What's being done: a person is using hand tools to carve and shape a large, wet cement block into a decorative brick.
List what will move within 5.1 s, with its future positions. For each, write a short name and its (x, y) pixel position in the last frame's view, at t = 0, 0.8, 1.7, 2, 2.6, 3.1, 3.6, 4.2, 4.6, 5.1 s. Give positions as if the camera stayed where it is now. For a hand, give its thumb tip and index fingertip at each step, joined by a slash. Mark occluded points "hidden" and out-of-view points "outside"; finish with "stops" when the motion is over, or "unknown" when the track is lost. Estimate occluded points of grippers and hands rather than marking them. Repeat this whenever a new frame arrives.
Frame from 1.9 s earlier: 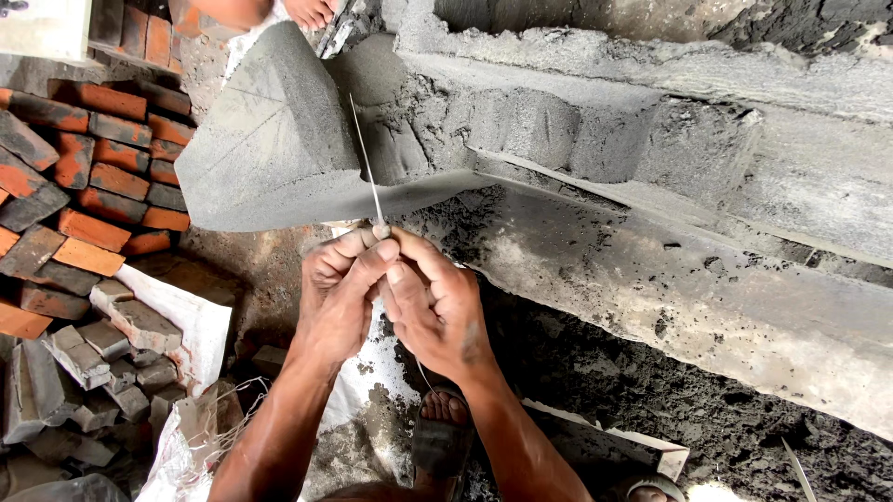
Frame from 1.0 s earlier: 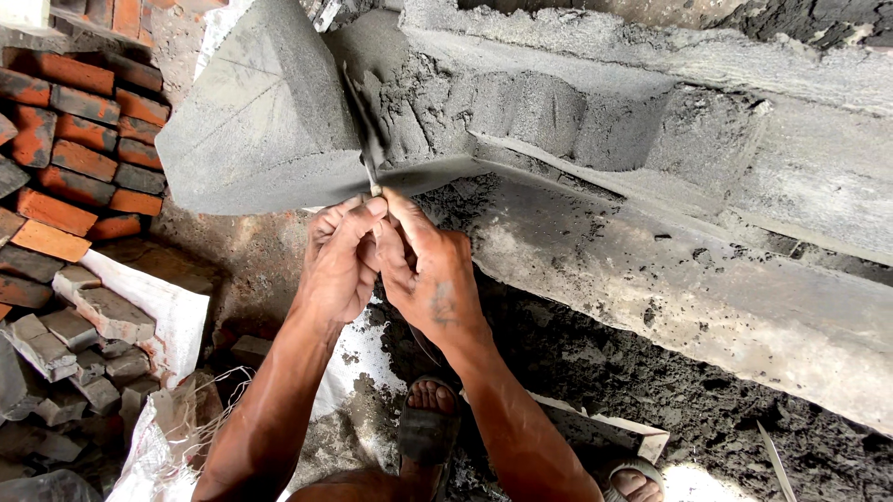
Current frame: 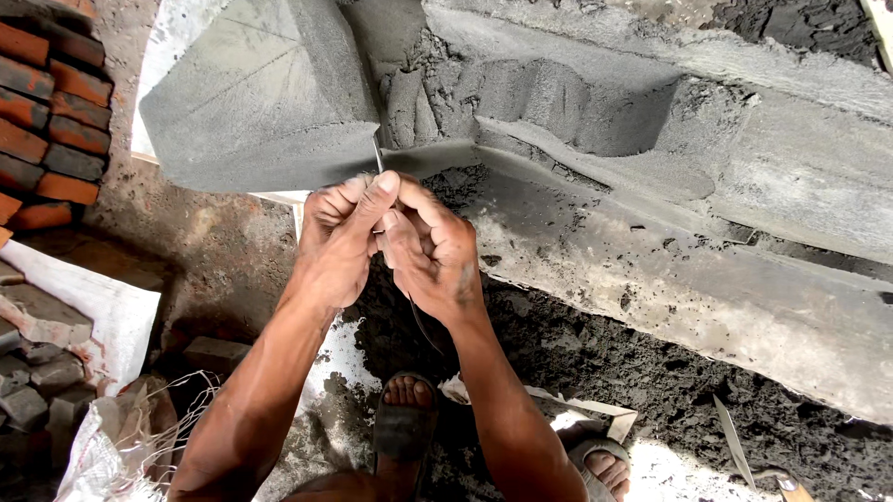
double-ended metal carving knife: (392, 216) (462, 346) (415, 212) (430, 308) (425, 204) (432, 310) (434, 208) (433, 199) (427, 288) (453, 210)
left hand: (393, 175)/(413, 196) (424, 228)/(436, 248) (410, 167)/(428, 212) (425, 201)/(437, 228) (420, 166)/(434, 196) (439, 202)/(448, 225) (438, 178)/(449, 181) (434, 163)/(415, 214) (437, 202)/(449, 218) (452, 182)/(467, 200)
right hand: (397, 219)/(393, 183) (445, 351)/(448, 316) (410, 217)/(413, 178) (426, 305)/(431, 269) (419, 219)/(422, 178) (431, 300)/(436, 261) (426, 219)/(433, 182) (429, 205)/(435, 172) (434, 290)/(436, 260) (451, 223)/(460, 183)

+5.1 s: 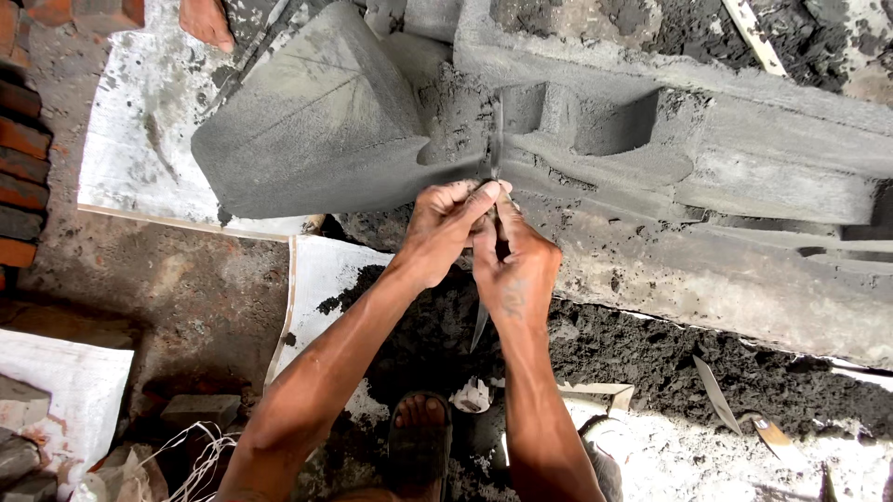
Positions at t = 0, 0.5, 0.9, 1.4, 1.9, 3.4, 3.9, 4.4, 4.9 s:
double-ended metal carving knife: (495, 212) (492, 295) (464, 224) (488, 225) (453, 218) (460, 198) (455, 216) (454, 200) (480, 313)
left hand: (497, 186)/(505, 203) (470, 222)/(483, 255) (474, 187)/(471, 229) (491, 191)/(497, 204) (450, 211)/(461, 235) (448, 185)/(462, 198) (450, 200)/(465, 231) (449, 170)/(461, 217) (479, 217)/(481, 247)
right hand: (494, 223)/(499, 188) (487, 307)/(495, 271) (447, 240)/(453, 201) (480, 248)/(488, 208) (466, 231)/(466, 192) (462, 208)/(466, 169) (455, 235)/(458, 195) (447, 216)/(455, 178) (483, 303)/(488, 273)

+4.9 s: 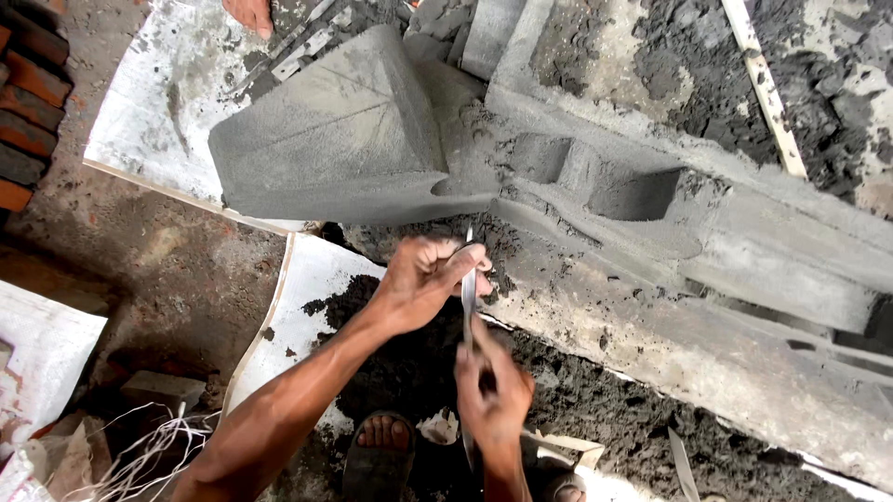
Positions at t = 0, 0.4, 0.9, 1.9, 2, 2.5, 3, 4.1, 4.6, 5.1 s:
double-ended metal carving knife: (469, 351) (459, 239) (471, 239) (522, 381) (580, 396) (664, 104) (617, 92) (600, 91) (601, 98) (610, 99)
left hand: (485, 255)/(481, 284) (461, 210)/(466, 252) (474, 205)/(468, 242) (504, 330)/(518, 326) (502, 321)/(505, 328) (470, 352)/(467, 374) (459, 367)/(466, 376) (458, 387)/(454, 400) stops
right hand: (473, 341)/(484, 313) (457, 247)/(463, 212) (469, 239)/(480, 211) (536, 398)/(529, 363) (595, 416)/(556, 372) (657, 94)/(630, 102) (611, 70)/(598, 90) (591, 69)/(575, 141) (597, 79)/(589, 118) (601, 80)/(594, 143)

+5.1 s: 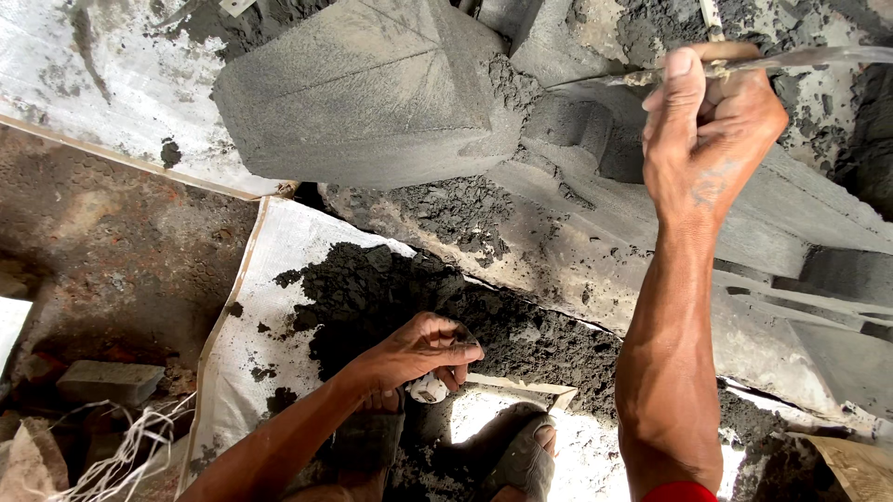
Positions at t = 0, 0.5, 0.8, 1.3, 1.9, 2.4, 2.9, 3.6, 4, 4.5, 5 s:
double-ended metal carving knife: (679, 71) (733, 85) (801, 136) (497, 354) (505, 254) (493, 205) (508, 310) (499, 220) (491, 227) (492, 198) (498, 207)
left hand: (479, 356)/(479, 365) (482, 354)/(474, 371) (481, 353)/(474, 368) (497, 287)/(506, 300) (508, 232)/(525, 247) (490, 175)/(498, 192) (496, 215)/(506, 227) (514, 185)/(503, 216) (499, 199)/(500, 222) (498, 171)/(489, 201) (515, 174)/(514, 194)
right hand: (684, 51)/(647, 113) (742, 60)/(701, 106) (796, 132)/(745, 171) (524, 356)/(537, 340) (504, 258)/(517, 228) (489, 203)/(497, 175) (503, 316)/(509, 292) (501, 228)/(501, 208) (492, 234)/(496, 209) (493, 203)/(499, 178) (507, 201)/(512, 181)

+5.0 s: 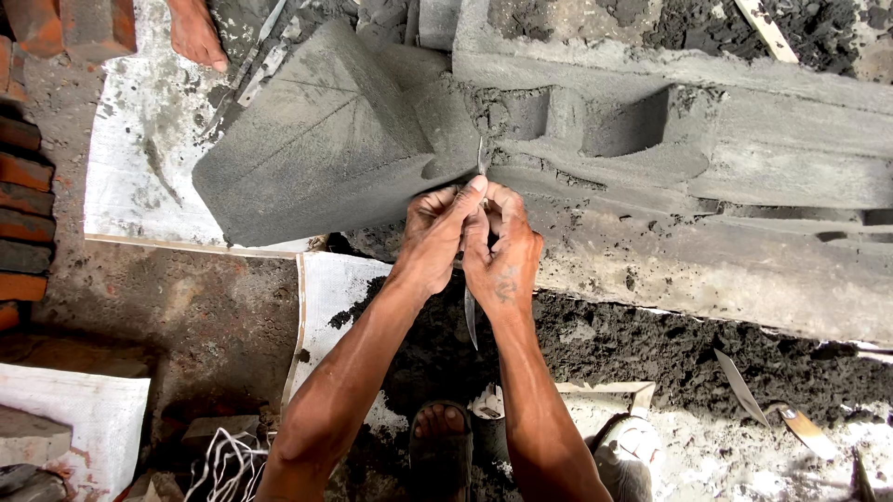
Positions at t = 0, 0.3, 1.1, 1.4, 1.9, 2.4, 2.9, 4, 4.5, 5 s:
double-ended metal carving knife: (477, 216) (502, 318) (495, 225) (506, 307) (504, 220) (511, 314) (477, 222) (502, 224) (516, 309) (464, 214)
left hand: (487, 178)/(495, 198) (484, 203)/(507, 218) (496, 185)/(502, 204) (486, 188)/(512, 197) (500, 193)/(513, 201) (478, 213)/(508, 229) (479, 189)/(489, 209) (500, 191)/(509, 209) (472, 203)/(506, 209) (453, 185)/(467, 209)
right hand: (480, 209)/(479, 188) (496, 316)/(500, 295) (494, 220)/(492, 198) (509, 285)/(503, 275) (504, 226)/(501, 204) (507, 323)/(506, 304) (480, 220)/(478, 203) (505, 221)/(503, 199) (513, 310)/(509, 294) (464, 208)/(457, 187)

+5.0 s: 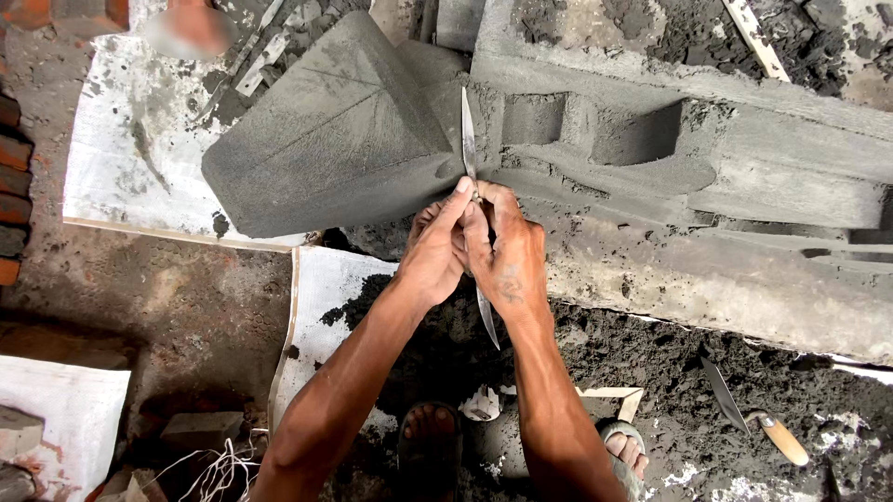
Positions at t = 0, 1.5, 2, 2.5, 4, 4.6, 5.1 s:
double-ended metal carving knife: (476, 212) (491, 213) (516, 246) (512, 322) (486, 219) (542, 368) (682, 125)
left hand: (464, 183)/(477, 207) (486, 183)/(499, 202) (515, 208)/(535, 226) (503, 205)/(522, 223) (484, 191)/(486, 219) (523, 290)/(538, 295) (479, 276)/(500, 282)
right hand: (478, 205)/(472, 185) (498, 206)/(492, 192) (509, 257)/(514, 240) (507, 307)/(507, 287) (490, 210)/(486, 194) (550, 374)/(560, 321) (711, 115)/(675, 142)

